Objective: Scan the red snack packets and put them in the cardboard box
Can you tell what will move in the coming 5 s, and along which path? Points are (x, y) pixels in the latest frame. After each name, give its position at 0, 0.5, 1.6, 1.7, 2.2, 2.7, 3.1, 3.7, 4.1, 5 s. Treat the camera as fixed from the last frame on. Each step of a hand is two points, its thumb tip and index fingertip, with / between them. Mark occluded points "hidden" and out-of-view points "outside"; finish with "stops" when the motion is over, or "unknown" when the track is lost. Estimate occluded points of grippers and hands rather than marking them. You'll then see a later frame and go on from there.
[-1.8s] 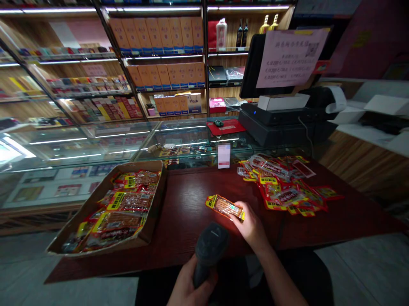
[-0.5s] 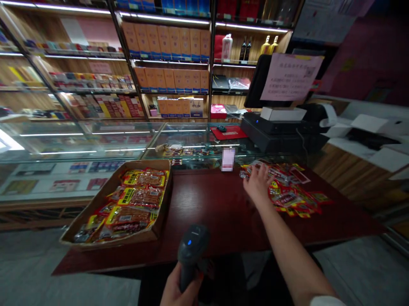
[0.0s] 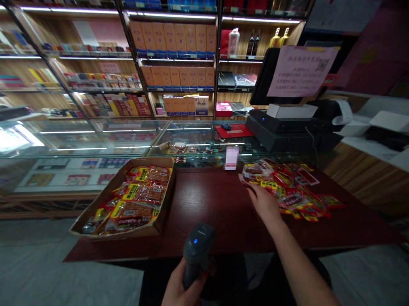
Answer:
black handheld barcode scanner: (198, 247) (191, 247) (206, 256) (206, 257) (186, 249) (180, 247) (201, 240) (207, 239) (203, 231) (194, 224)
slim clear and red snack packet: (246, 181) (216, 198) (212, 210) (213, 210) (200, 195) (155, 174) stops
slim clear and red snack packet: hidden (238, 182) (238, 182) (238, 182) (238, 182) (238, 182) (228, 188) (225, 192) (224, 201) (207, 188)
left hand: (209, 268)/(206, 265) (202, 270)/(199, 266) (213, 283)/(210, 280) (214, 285)/(210, 283) (197, 272)/(193, 269) (193, 267)/(189, 269) (212, 261)/(207, 261) (218, 259)/(212, 254) (214, 249)/(208, 250) (201, 241)/(196, 240)
right hand: (249, 190)/(245, 185) (224, 211)/(218, 199) (227, 212)/(227, 194) (227, 213)/(227, 195) (212, 199)/(212, 186) (217, 176)/(216, 170) (233, 193)/(230, 189) (230, 202)/(224, 194) (234, 205)/(226, 201) (215, 189)/(207, 187)

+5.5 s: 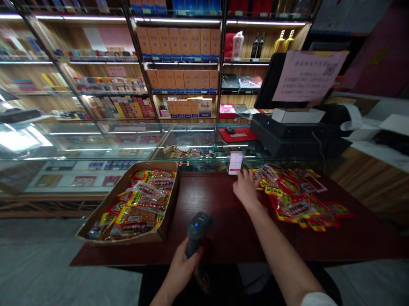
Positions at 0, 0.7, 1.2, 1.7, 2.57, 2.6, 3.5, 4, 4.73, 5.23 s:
black handheld barcode scanner: (198, 229) (199, 228) (202, 233) (204, 236) (202, 231) (202, 231) (203, 234) (205, 239) (207, 243) (204, 235)
yellow-ended snack packet: hidden (244, 206) (235, 210) (235, 211) (138, 202) stops
slim clear and red snack packet: hidden (246, 181) (246, 181) (246, 181) (246, 181) (246, 181) (227, 209) (227, 206) (223, 209) (180, 173)
left hand: (205, 247)/(202, 245) (208, 244)/(204, 242) (208, 250)/(204, 243) (208, 255)/(206, 247) (208, 249)/(205, 240) (208, 249)/(205, 240) (209, 253)/(205, 243) (207, 260)/(204, 255) (207, 266)/(208, 257) (208, 256)/(206, 240)
right hand: (237, 184)/(237, 173) (246, 225)/(240, 218) (243, 220)/(242, 208) (243, 220)/(241, 209) (220, 181)/(218, 172) (229, 181)/(227, 172) (235, 214)/(237, 206) (233, 215)/(234, 208) (229, 216)/(230, 211) (184, 174)/(185, 175)

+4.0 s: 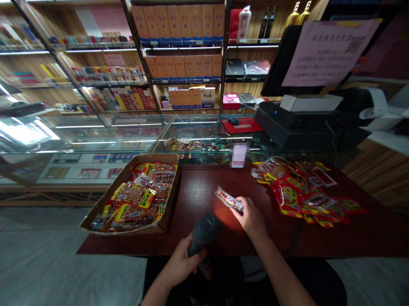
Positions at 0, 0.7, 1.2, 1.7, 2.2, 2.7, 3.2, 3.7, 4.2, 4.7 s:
black handheld barcode scanner: (205, 232) (207, 235) (204, 228) (203, 227) (202, 226) (204, 227) (203, 226) stops
slim clear and red snack packet: (229, 200) (225, 202) (179, 165) (147, 180) (147, 180) (147, 180) (147, 180) hidden hidden hidden
slim clear and red snack packet: hidden hidden hidden hidden (231, 196) (234, 198) (236, 200) (230, 197) (153, 171) (153, 171)
left hand: (208, 252)/(205, 247) (208, 258)/(209, 249) (208, 249)/(207, 233) unknown
right hand: (234, 208)/(236, 200) (231, 209)/(232, 204) (183, 167)/(185, 168) (244, 176)/(248, 169) (231, 203)/(233, 190) (242, 205)/(242, 196) (242, 206)/(242, 199) (232, 202)/(233, 192) (179, 170)/(182, 162) (249, 185)/(259, 178)

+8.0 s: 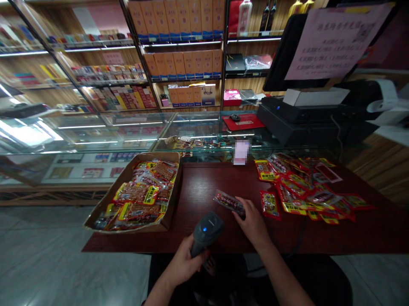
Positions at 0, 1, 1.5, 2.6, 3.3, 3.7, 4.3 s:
black handheld barcode scanner: (206, 232) (203, 228) (201, 226) (206, 229) (206, 229) (203, 226) (200, 225)
slim clear and red snack packet: (229, 203) (157, 164) (141, 169) stops
small red-bordered snack packet: (270, 204) (270, 204) (269, 201) (238, 193) (232, 189) (164, 172) hidden
right hand: (236, 210)/(235, 198) (167, 170)/(171, 156) (266, 209)/(270, 202) (245, 191)/(239, 178) (236, 186)/(236, 174) (165, 158)/(172, 149) (254, 184)/(257, 178)

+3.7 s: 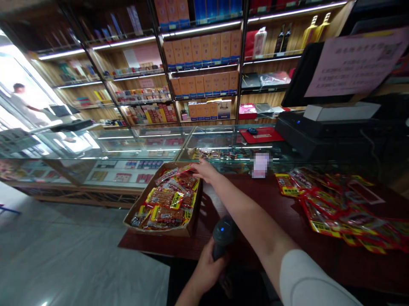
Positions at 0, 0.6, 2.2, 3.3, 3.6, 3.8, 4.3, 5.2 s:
yellow-ended red snack packet: hidden (286, 187) (258, 205) (185, 178) stops
yellow-ended red snack packet: hidden hidden (284, 184) (261, 200) (261, 206) (259, 205) (255, 207) (190, 165)
left hand: (231, 255)/(225, 241) (229, 253)/(222, 251) (231, 256)/(229, 243) (231, 250)/(226, 241) (231, 252)/(226, 242) (232, 255)/(228, 243) (232, 260)/(227, 259) (229, 256)/(225, 247)
right hand: (189, 166)/(194, 158) (273, 197)/(276, 190) (260, 211)/(264, 195) (264, 212)/(265, 204) (270, 212)/(276, 201) (267, 212)/(272, 205) (264, 215)/(264, 203) (193, 171)/(199, 162)

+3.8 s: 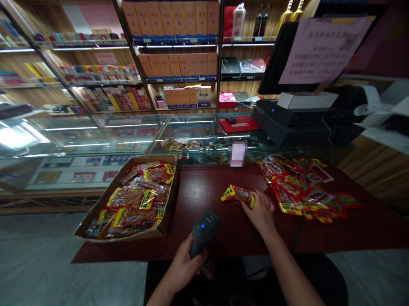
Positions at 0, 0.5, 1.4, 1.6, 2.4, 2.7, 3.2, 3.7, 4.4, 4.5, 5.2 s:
black handheld barcode scanner: (204, 231) (205, 235) (200, 231) (199, 231) (199, 229) (198, 229) (200, 229) (201, 228) stops
yellow-ended red snack packet: (238, 196) (234, 198) (165, 159) (140, 170) (140, 170) (140, 170) hidden hidden hidden hidden hidden
slim clear and red snack packet: hidden hidden hidden hidden (254, 175) (254, 171) (233, 204) (231, 204) (178, 166) (161, 169) (153, 173)
small red-bordered snack packet: hidden hidden hidden hidden hidden hidden (264, 201) (264, 201) (264, 201) (264, 201) (252, 197)
left hand: (210, 250)/(206, 237) (210, 255)/(205, 255) (207, 251)/(204, 242) unknown
right hand: (246, 201)/(250, 193) (242, 204)/(243, 193) (167, 165)/(175, 155) (174, 168)/(176, 161) (254, 191)/(255, 186) (251, 177)/(256, 176) (238, 214)/(238, 205) (240, 215)/(237, 205) (181, 174)/(185, 164) (169, 171)/(174, 160) (255, 200)/(252, 193)

